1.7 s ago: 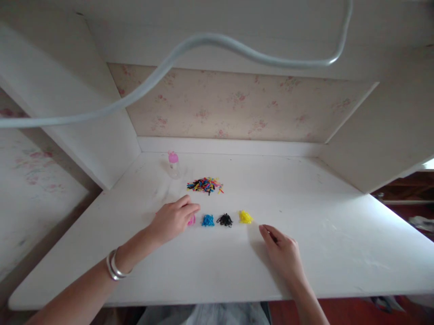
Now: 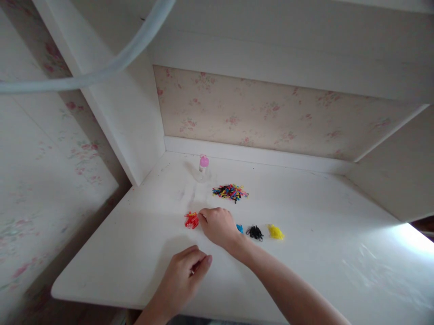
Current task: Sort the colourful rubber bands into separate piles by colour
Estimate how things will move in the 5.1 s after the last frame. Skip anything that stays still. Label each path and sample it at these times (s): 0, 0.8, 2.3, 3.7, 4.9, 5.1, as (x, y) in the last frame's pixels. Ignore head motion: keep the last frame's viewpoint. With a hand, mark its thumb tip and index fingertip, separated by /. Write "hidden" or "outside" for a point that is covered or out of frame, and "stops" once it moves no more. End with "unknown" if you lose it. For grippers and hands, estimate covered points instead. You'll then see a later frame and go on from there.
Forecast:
yellow rubber band: hidden hidden (250, 210) (274, 242) stops
left hand: (210, 257)/(202, 276) (189, 211)/(191, 214) (246, 214)/(245, 217) (197, 244)/(199, 240) (201, 247)/(204, 247) (201, 247)/(204, 247)
right hand: (204, 215)/(205, 222) (207, 217)/(208, 224) (255, 275)/(253, 292) (248, 277)/(242, 285) (240, 202)/(240, 205) (244, 204)/(243, 208)

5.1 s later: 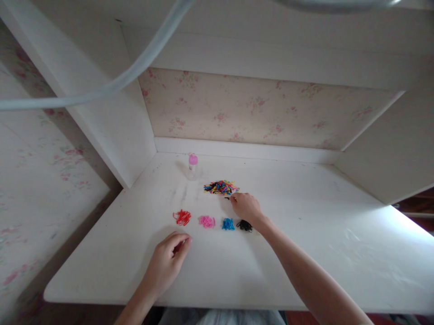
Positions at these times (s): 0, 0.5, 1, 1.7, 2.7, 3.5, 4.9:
black rubber band: (227, 199) (236, 201) (236, 197) (239, 207) (247, 221) hidden hidden
yellow rubber band: hidden (239, 200) (240, 195) (244, 204) (261, 232) (271, 224) hidden
left hand: (189, 242)/(193, 242) (190, 242)/(194, 244) (217, 219)/(219, 216) (239, 209)/(240, 216) (246, 224)/(246, 224) (212, 240)/(214, 239) (184, 243)/(189, 240)
right hand: (233, 198)/(233, 202) (244, 198)/(242, 203) (242, 195)/(239, 200) (247, 202)/(247, 213) (267, 238)/(262, 237) (275, 226)/(270, 226) (230, 192)/(230, 193)

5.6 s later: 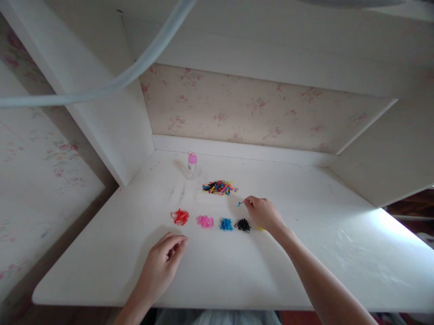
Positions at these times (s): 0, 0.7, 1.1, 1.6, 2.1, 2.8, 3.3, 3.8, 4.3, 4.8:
blue rubber band: (239, 204) (234, 194) (224, 199) (225, 220) (227, 222) (217, 228) (217, 228) (220, 224) (218, 222) (218, 219)
black rubber band: (243, 202) (237, 194) (228, 198) (240, 209) (249, 220) hidden hidden hidden hidden hidden
left hand: (186, 244)/(189, 242) (196, 231)/(199, 231) (223, 202)/(225, 200) (225, 217)/(225, 222) (230, 224)/(226, 228) (200, 244)/(202, 247) (218, 242)/(218, 233) (220, 228)/(219, 228) (212, 220)/(216, 223) (216, 218)/(215, 222)
right hand: (247, 201)/(246, 205) (242, 194)/(239, 196) (235, 198)/(230, 202) (249, 212)/(245, 215) (256, 224)/(251, 225) (253, 228)/(249, 228) (256, 231)/(252, 231) (258, 236)/(253, 236) stops

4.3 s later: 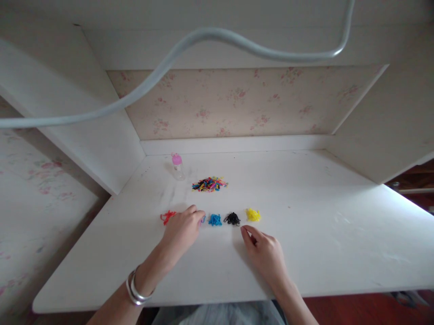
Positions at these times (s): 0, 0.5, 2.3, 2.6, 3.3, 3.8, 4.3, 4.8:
pink rubber band: hidden hidden hidden hidden hidden hidden (215, 186) (208, 205)
right hand: (245, 230)/(242, 231) (246, 230)/(241, 231) (238, 233)/(238, 233) (238, 234)/(237, 233) (229, 216)/(229, 219) (210, 189)/(214, 190) (214, 186)/(217, 190) (210, 205)/(211, 208)

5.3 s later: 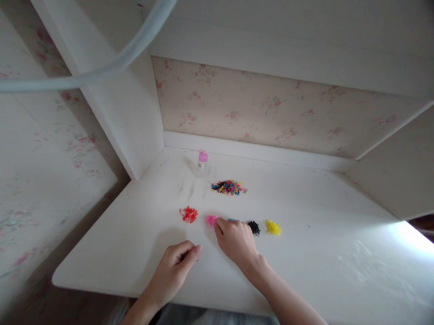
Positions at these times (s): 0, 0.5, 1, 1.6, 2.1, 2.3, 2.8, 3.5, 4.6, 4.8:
left hand: (200, 248)/(191, 266) (200, 248)/(193, 266) (201, 248)/(193, 266) (208, 247)/(198, 264) (224, 199)/(221, 200) (230, 195)/(227, 196) (250, 192)/(247, 193) (248, 194)/(246, 188) (248, 191)/(244, 192) (242, 190)/(240, 193)
right hand: (219, 223)/(220, 231) (220, 236)/(223, 228) (219, 234)/(223, 227) (232, 241)/(230, 237) (247, 259)/(241, 262) (248, 260)/(242, 263) (249, 261)/(246, 269) (249, 260)/(245, 267) stops

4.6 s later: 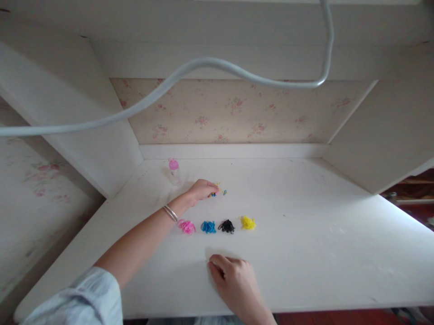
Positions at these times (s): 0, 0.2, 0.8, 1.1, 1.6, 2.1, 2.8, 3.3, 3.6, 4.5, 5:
pink rubber band: (218, 189) (210, 189) (209, 191) (210, 194) (205, 198) (199, 202) (182, 226) hidden hidden hidden hidden
pink rubber band: hidden hidden hidden (211, 204) (211, 204) (213, 203) (187, 226) (183, 227) (183, 227) hidden hidden
left hand: (219, 191)/(218, 193) (212, 191)/(213, 195) (210, 191)/(210, 197) (211, 195)/(212, 197) (212, 206)/(210, 208) (198, 203)/(199, 205) (180, 225)/(184, 227) (161, 236)/(166, 235) (167, 249)/(170, 252) (178, 240)/(178, 225) (177, 237)/(179, 225)
right hand: (216, 263)/(212, 269) (215, 262)/(211, 269) (215, 262)/(211, 270) (215, 261)/(212, 270) (223, 221)/(219, 224) (216, 204)/(216, 205) (193, 226)/(197, 234) (190, 226)/(194, 234) (187, 227)/(192, 234) (222, 248)/(219, 251) (234, 216)/(231, 220)

